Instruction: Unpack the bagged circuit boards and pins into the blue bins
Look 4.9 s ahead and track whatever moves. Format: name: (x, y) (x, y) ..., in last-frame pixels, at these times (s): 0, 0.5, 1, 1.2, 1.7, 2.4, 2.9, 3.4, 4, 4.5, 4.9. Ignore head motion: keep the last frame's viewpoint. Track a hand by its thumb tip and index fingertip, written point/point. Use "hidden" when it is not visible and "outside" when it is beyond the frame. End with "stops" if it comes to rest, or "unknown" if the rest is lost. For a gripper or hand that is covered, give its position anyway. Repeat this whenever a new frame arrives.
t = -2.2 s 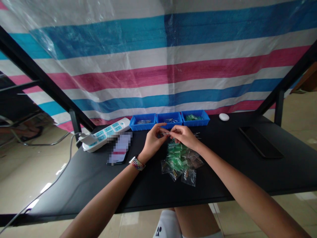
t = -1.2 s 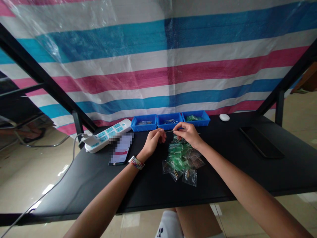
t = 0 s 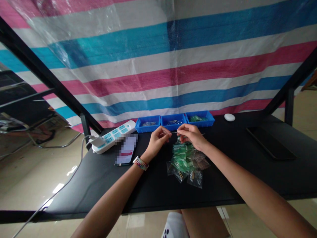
thin metal pin: (174, 133) (174, 134) (175, 132) (175, 133) (198, 113) hidden hidden hidden hidden hidden hidden
thin metal pin: hidden hidden hidden hidden hidden hidden (178, 139) (174, 133) stops
left hand: (172, 134)/(168, 135) (170, 131)/(170, 139) (173, 134)/(169, 137) (173, 135)/(169, 137) (178, 144)/(181, 144) (174, 142)/(176, 141) (174, 143)/(175, 144) (170, 132)/(170, 136) (173, 134)/(171, 137) (172, 134)/(170, 134) (170, 133)/(169, 134)
right hand: (177, 131)/(178, 132) (177, 134)/(178, 131) (180, 127)/(181, 129) (178, 130)/(179, 131) (199, 114)/(200, 115) (186, 122)/(184, 123) (182, 137)/(179, 138) (179, 133)/(177, 134) (177, 134)/(175, 131) (178, 130)/(178, 132) (178, 132)/(178, 133)

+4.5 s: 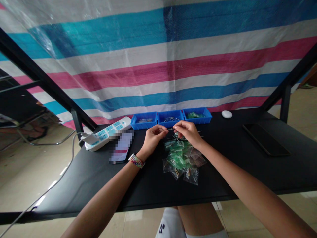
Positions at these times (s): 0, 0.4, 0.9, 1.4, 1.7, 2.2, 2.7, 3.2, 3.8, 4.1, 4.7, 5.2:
thin metal pin: (171, 129) (170, 130) (170, 129) (171, 129) (201, 109) (180, 119) hidden hidden hidden hidden hidden hidden
thin metal pin: hidden hidden hidden hidden hidden hidden (170, 131) (167, 131) (170, 129) (170, 129) (188, 111) (177, 121)
left hand: (168, 131)/(166, 131) (166, 130)/(165, 131) (168, 130)/(166, 134) (168, 132)/(166, 133) (167, 140)/(169, 138) (166, 136)/(167, 137) (167, 133)/(166, 133) (164, 127)/(164, 137) (167, 131)/(164, 132) (168, 131)/(164, 132) (170, 139)/(174, 137) (167, 139)/(169, 139)
right hand: (174, 127)/(174, 129) (174, 129)/(175, 130) (174, 129)/(174, 128) (174, 128)/(175, 128) (198, 108)/(200, 109) (181, 119)/(178, 119) (172, 129)/(173, 135) (171, 131)/(171, 131) (174, 125)/(174, 127) (173, 129)/(173, 129) (189, 112)/(189, 112) (180, 123)/(178, 124)

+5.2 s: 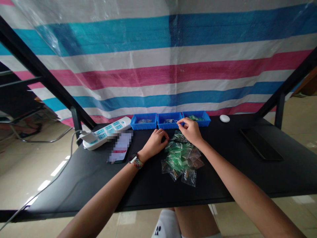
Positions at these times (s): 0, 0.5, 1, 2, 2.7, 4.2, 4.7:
thin metal pin: hidden (170, 133) (169, 133) (170, 132) (184, 119) hidden hidden
left hand: (166, 140)/(168, 140) (167, 135)/(166, 134) (167, 130)/(166, 138) (168, 133)/(166, 132) (170, 148)/(172, 141) (164, 128)/(165, 139) (165, 131)/(165, 134)
right hand: (180, 125)/(178, 126) (171, 132)/(173, 136) (171, 134)/(173, 133) (173, 133)/(176, 131) (183, 120)/(183, 122) (172, 133)/(174, 133) (176, 129)/(173, 123)

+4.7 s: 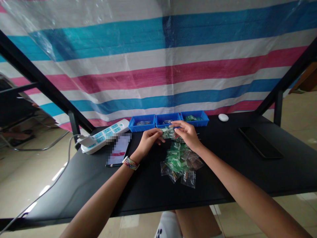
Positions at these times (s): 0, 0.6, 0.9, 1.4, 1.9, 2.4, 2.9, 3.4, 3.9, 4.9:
bagged green circuit board: (168, 132) (179, 120) (194, 116) (190, 118) hidden hidden hidden hidden hidden hidden
bagged green circuit board: hidden hidden hidden hidden (168, 137) (168, 131) (166, 135) (168, 133) (171, 131) (191, 119)
left hand: (163, 132)/(163, 135) (167, 139)/(169, 136) (176, 153)/(179, 146) (174, 148)/(176, 150) (165, 131)/(163, 136) (164, 132)/(163, 134) (162, 130)/(166, 139) (166, 135)/(165, 137) (167, 135)/(165, 139) (171, 142)/(170, 148)
right hand: (173, 130)/(171, 124) (181, 120)/(181, 119) (200, 115)/(196, 111) (194, 120)/(193, 118) (184, 124)/(180, 125) (171, 132)/(173, 132) (169, 136)/(170, 135) (172, 131)/(170, 123) (173, 130)/(172, 128) (193, 119)/(189, 115)

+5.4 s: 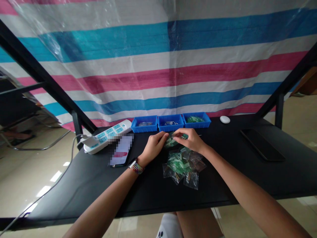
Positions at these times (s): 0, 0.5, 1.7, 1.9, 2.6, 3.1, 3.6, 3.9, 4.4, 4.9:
bagged green circuit board: (171, 141) (171, 133) (173, 133) (191, 117) (192, 118) (194, 118) hidden hidden hidden hidden
left hand: (168, 135)/(165, 143) (160, 128)/(163, 144) (171, 136)/(168, 138) (173, 144)/(176, 141) (171, 146)/(178, 142) (172, 146)/(174, 144) (167, 146)/(170, 146) (167, 146)/(169, 146) (168, 139)/(169, 140) (165, 132)/(164, 143)
right hand: (174, 139)/(173, 139) (174, 134)/(175, 134) (175, 131)/(176, 132) (194, 116)/(192, 115) (189, 125)/(185, 124) (179, 139)/(176, 141) (179, 136)/(176, 139) (178, 135)/(175, 138) (174, 135)/(177, 141) (173, 138)/(175, 137)

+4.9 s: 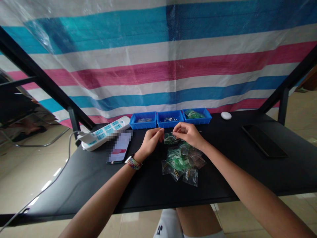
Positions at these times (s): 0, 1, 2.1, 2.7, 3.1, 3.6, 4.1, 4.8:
thin metal pin: hidden hidden (173, 135) (171, 131) (169, 132) (171, 129) (171, 130) hidden
left hand: (164, 128)/(163, 140) (169, 132)/(167, 133) (169, 143)/(171, 142) (169, 133)/(166, 134) (168, 130)/(166, 138) (169, 131)/(165, 132) (170, 132)/(166, 132) (172, 144)/(168, 144)
right hand: (172, 134)/(174, 134) (174, 131)/(177, 131) (176, 132)/(174, 133) (174, 132)/(174, 129) (172, 134)/(173, 131) (175, 125)/(174, 126) (174, 129)/(176, 129) (181, 123)/(178, 118)

